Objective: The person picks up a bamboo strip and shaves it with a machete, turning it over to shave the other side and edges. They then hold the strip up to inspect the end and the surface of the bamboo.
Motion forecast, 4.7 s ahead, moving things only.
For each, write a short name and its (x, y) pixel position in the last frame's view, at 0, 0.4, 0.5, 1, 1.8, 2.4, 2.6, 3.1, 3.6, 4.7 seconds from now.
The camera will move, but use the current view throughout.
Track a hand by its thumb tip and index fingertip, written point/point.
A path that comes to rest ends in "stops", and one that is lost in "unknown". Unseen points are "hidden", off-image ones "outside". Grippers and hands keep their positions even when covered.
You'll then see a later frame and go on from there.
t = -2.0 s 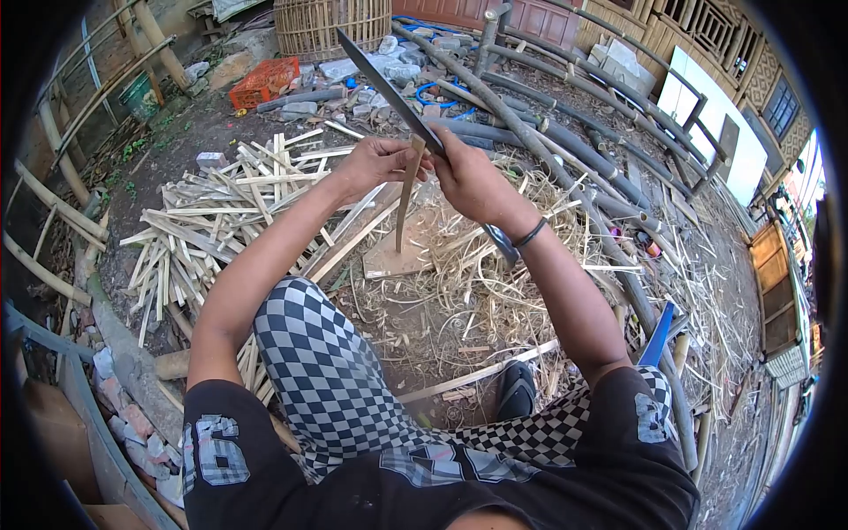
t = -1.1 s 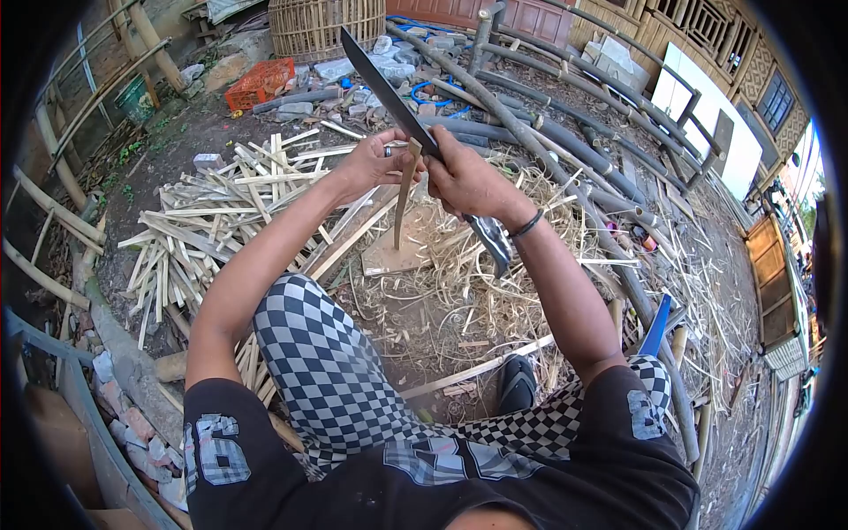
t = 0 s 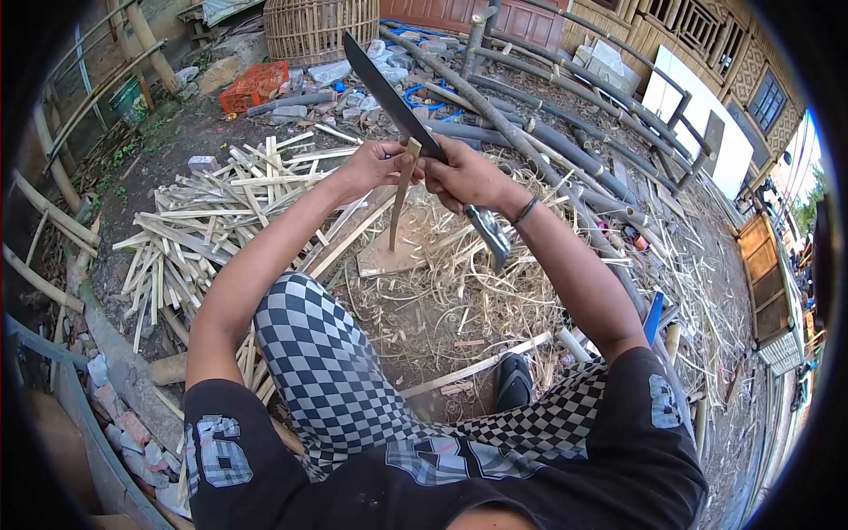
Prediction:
machete with long dark blade: (427, 143) (422, 145) (421, 146) (415, 145) (416, 163) (423, 144) (422, 139) (409, 153) (416, 133) (429, 158)
flat bamboo strip: (400, 195) (401, 192) (402, 192) (396, 190) (398, 192) (394, 178) (394, 177) (389, 178) (396, 178) (417, 178)
left hand: (411, 151)/(422, 156) (412, 151)/(421, 164) (411, 149)/(421, 162) (399, 146)/(414, 159) (403, 181)/(408, 180) (399, 170)/(395, 165) (399, 171)/(395, 168) (395, 169)/(392, 165) (400, 175)/(401, 160) (439, 116)/(437, 115)
right hand: (423, 164)/(420, 163) (418, 166)/(422, 172) (416, 162)/(420, 163) (423, 157)/(425, 138) (417, 172)/(422, 167) (430, 144)/(430, 143) (428, 140)/(427, 136) (410, 154)/(412, 156) (414, 143)/(421, 138) (423, 166)/(419, 180)

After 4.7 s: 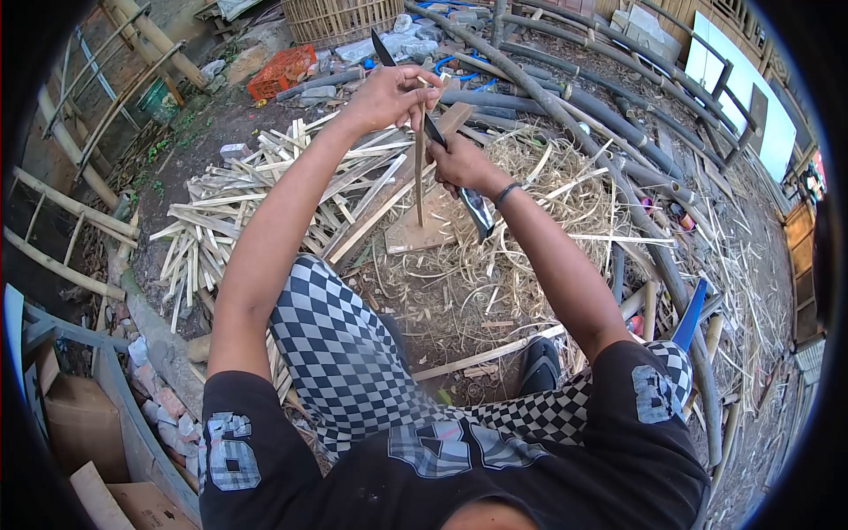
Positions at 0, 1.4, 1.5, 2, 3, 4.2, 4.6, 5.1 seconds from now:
machete with long dark blade: (435, 134) (414, 151) (417, 145) (410, 127) (411, 151) (410, 183) (406, 159) (439, 255)
flat bamboo strip: (419, 156) (405, 155) stops
left hand: (435, 88)/(436, 87) (414, 86)/(406, 95) (414, 81)/(405, 95) (419, 84)/(407, 91) (405, 84)/(396, 90) (386, 86)/(382, 97) (392, 89)/(386, 97) (398, 89)/(393, 85)
right hand: (427, 142)/(426, 157) (414, 160)/(422, 178) (429, 153)/(440, 164) (420, 125)/(428, 136) (421, 157)/(432, 174) (417, 188)/(424, 195) (410, 169)/(416, 174) (447, 272)/(453, 272)

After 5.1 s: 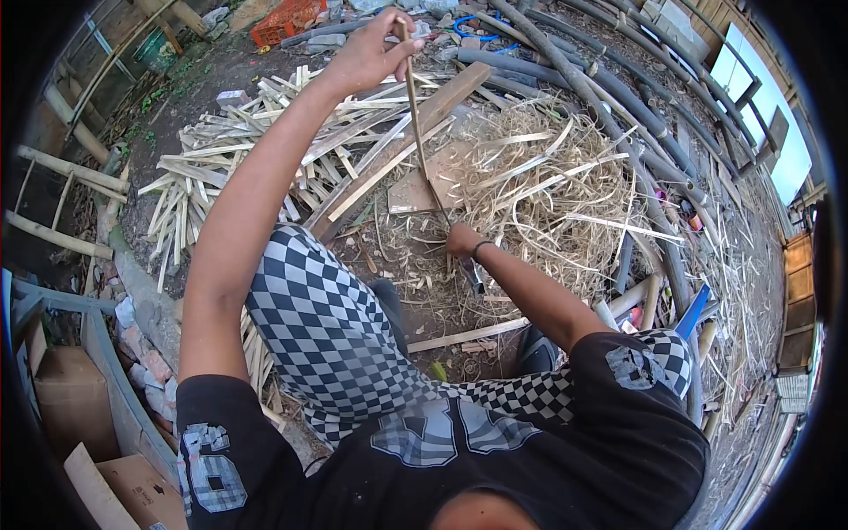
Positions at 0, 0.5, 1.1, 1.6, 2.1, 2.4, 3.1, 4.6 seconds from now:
flat bamboo strip: (415, 113) (380, 74) (304, 26) outside outside (338, 0) (317, 129) (324, 112)
left hand: (422, 34)/(416, 30) outside outside outside outside outside outside (304, 15)/(322, 21)
right hand: (451, 240)/(456, 240) (450, 163)/(446, 122) (418, 125)/(411, 150) (407, 89)/(393, 130) (403, 93)/(397, 121) (398, 103)/(377, 123) (354, 114)/(217, 145) (444, 86)/(247, 100)

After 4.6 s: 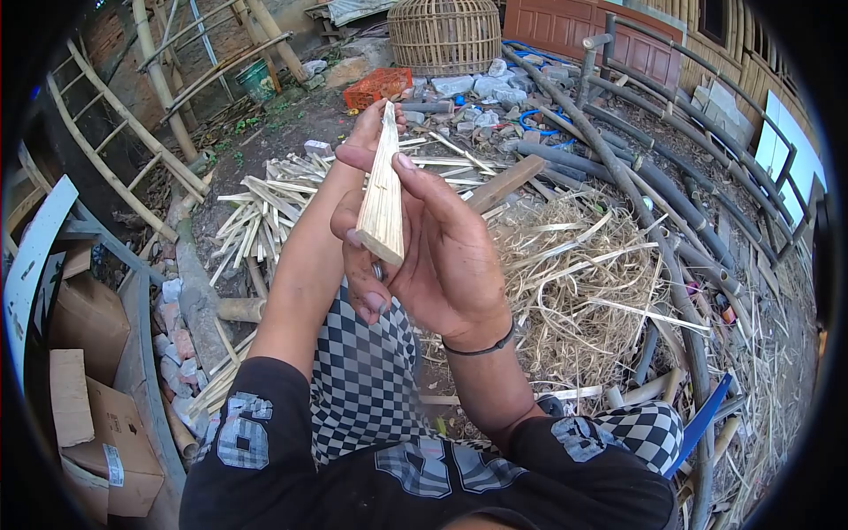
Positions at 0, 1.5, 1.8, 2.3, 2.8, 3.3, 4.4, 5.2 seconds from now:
flat bamboo strip: (386, 172) (370, 176) (372, 176) (376, 179) (377, 178) (370, 184) (365, 184) (377, 184)
left hand: (386, 94)/(398, 102) (379, 97)/(389, 104) (378, 93)/(386, 99) (371, 94)/(375, 100) (369, 96)/(367, 103) (363, 98)/(368, 102) (364, 109)/(372, 110) (375, 103)/(380, 110)
right hand: (418, 154)/(340, 147) (395, 165)/(319, 165) (396, 166)/(318, 165) (385, 171)/(312, 173) (389, 171)/(307, 181) (382, 179)/(329, 201) (380, 181)/(319, 191) (389, 178)/(329, 182)

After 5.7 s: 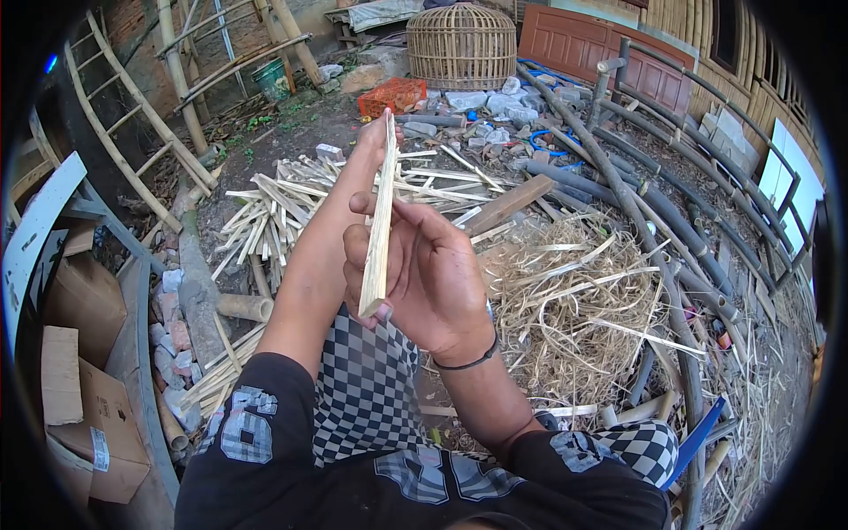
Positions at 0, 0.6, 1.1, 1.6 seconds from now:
flat bamboo strip: (384, 199) (398, 206) (428, 136) (447, 147)
left hand: (390, 106)/(395, 114) (382, 124)/(399, 133) (349, 99)/(345, 94) (359, 102)/(368, 104)
right hand: (405, 194)/(350, 197) (381, 226)/(360, 206) (425, 212)/(420, 218) (456, 206)/(449, 223)

